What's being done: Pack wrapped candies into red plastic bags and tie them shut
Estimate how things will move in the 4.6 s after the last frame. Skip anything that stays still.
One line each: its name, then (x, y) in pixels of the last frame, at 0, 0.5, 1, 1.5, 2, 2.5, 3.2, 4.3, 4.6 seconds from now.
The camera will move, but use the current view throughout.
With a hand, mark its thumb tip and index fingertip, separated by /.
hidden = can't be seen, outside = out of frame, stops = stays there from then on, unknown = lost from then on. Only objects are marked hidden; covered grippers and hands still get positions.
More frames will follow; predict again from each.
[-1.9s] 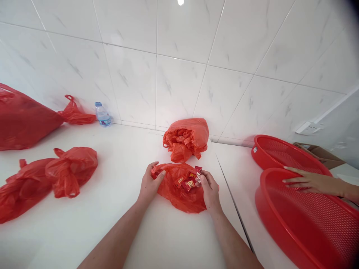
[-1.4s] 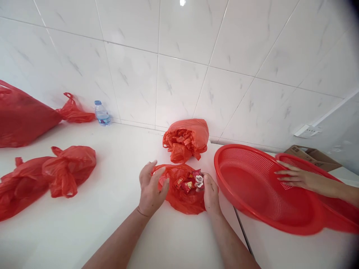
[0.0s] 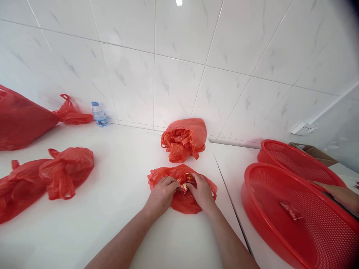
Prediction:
handful of wrapped candies: (185, 185) (184, 185) (184, 186) (185, 186) (185, 186) (183, 186) (182, 185) (175, 180) (174, 180)
left hand: (174, 187)/(183, 188) (174, 187)/(183, 189) (175, 188)/(182, 184) (175, 188)/(180, 182) (175, 188)/(179, 182) (174, 188)/(179, 183) (174, 186)/(177, 179) (171, 182)/(174, 174) (171, 183)/(174, 174)
right hand: (190, 184)/(190, 173) (191, 182)/(189, 175) (196, 177)/(192, 177) (197, 177)/(194, 176) (197, 177)/(193, 177) (194, 179)/(190, 180) (191, 183)/(189, 177) (179, 188)/(176, 183) (178, 190)/(176, 187)

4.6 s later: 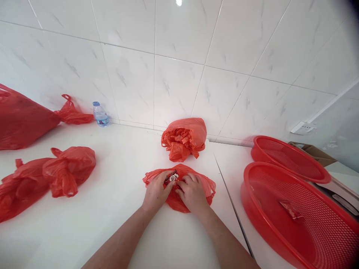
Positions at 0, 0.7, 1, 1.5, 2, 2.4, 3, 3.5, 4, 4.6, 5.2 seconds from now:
red plastic bag: (180, 191) (183, 190) (184, 189) (184, 188) (186, 188) (188, 190) (174, 210) (178, 213) (177, 218) (181, 216) (181, 214)
handful of wrapped candies: (174, 179) (182, 182) (187, 183) (187, 183) (192, 183) (198, 188) (183, 210) (183, 204) (181, 208) (184, 205) (183, 203)
left hand: (172, 181)/(174, 172) (176, 184)/(177, 175) (174, 181)/(177, 176) (160, 172)/(156, 164) (151, 167)/(152, 162) (156, 172)/(157, 162) (151, 170)/(153, 174) (169, 177)/(165, 185) (178, 185)/(171, 188) (181, 195)/(184, 190) (177, 188)/(177, 192)
right hand: (178, 188)/(176, 185) (196, 175)/(192, 174) (201, 175)/(198, 172) (209, 178)/(211, 182) (224, 172)/(223, 174) (227, 171)/(227, 173) (199, 189)/(195, 187) (198, 176)/(190, 185) (178, 190)/(175, 188) (186, 181)/(184, 186) (183, 190)/(178, 192)

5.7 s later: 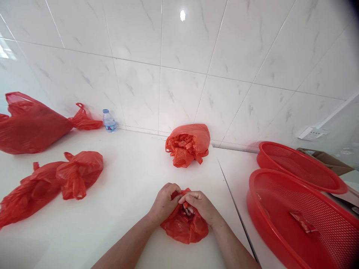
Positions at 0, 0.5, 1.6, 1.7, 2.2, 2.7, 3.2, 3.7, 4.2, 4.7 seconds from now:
red plastic bag: (185, 221) (185, 218) (186, 217) (186, 217) (184, 191) (184, 190) (183, 205) (135, 168) (118, 164) (118, 164)
left hand: (178, 196)/(180, 197) (178, 197)/(180, 198) (182, 198)/(181, 201) (182, 198)/(181, 200) (168, 182)/(167, 186) (167, 179)/(166, 179) (181, 198)/(182, 182) (134, 167)/(120, 164) (171, 185)/(169, 172) (172, 186)/(171, 175)
right hand: (186, 197)/(181, 203) (185, 199)/(187, 198) (190, 193)/(192, 191) (192, 192)/(194, 189) (210, 182)/(214, 180) (209, 182)/(211, 180) (189, 192)/(186, 189) (190, 190)/(187, 186) (186, 184)/(186, 175) (186, 176)/(186, 166)

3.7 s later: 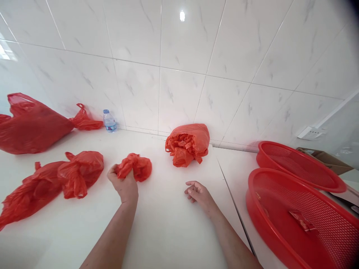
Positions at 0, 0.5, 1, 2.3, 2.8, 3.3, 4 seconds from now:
red plastic bag: (135, 167) (119, 164) stops
red bag stuffed with spare bags: (187, 143) (187, 143) (187, 143) (184, 151) (183, 151) (186, 148) (187, 147)
red plastic bag: hidden hidden (180, 158) (186, 182) (183, 201) (185, 193) (184, 184)
left hand: (134, 166)/(121, 163) (171, 184)/(169, 172) (172, 185)/(171, 174) (186, 198)/(180, 207) (189, 229)/(182, 224) (174, 194)/(173, 194) (169, 177)/(169, 171)
right hand: (189, 190)/(187, 185) (186, 184)/(185, 175) (185, 176)/(186, 165) (193, 169)/(190, 162) (193, 170)/(193, 159) (200, 167)/(189, 166) (199, 188)/(199, 183)

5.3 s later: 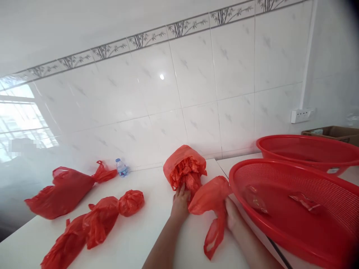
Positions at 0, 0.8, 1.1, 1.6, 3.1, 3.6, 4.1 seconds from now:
red bag stuffed with spare bags: (184, 167) (178, 164) stops
red plastic bag: hidden (205, 204) (196, 199) (191, 195) (194, 199) (199, 212) (184, 211)
left hand: (193, 201)/(192, 191) (191, 216)/(195, 206) (171, 203)/(170, 195) (166, 205)/(164, 201) (179, 208)/(180, 211) (181, 213)/(184, 218) (161, 196)/(167, 197)

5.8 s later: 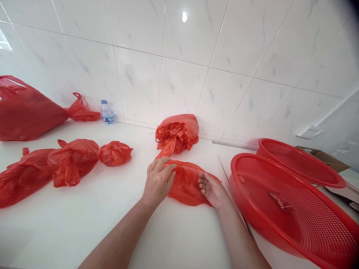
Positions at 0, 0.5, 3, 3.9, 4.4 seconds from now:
red plastic bag: (186, 184) (183, 188) (188, 190) stops
handful of red and orange wrapped candies: hidden hidden (255, 174) (186, 190) (186, 190)
left hand: (172, 172)/(177, 167) (168, 168)/(166, 174) stops

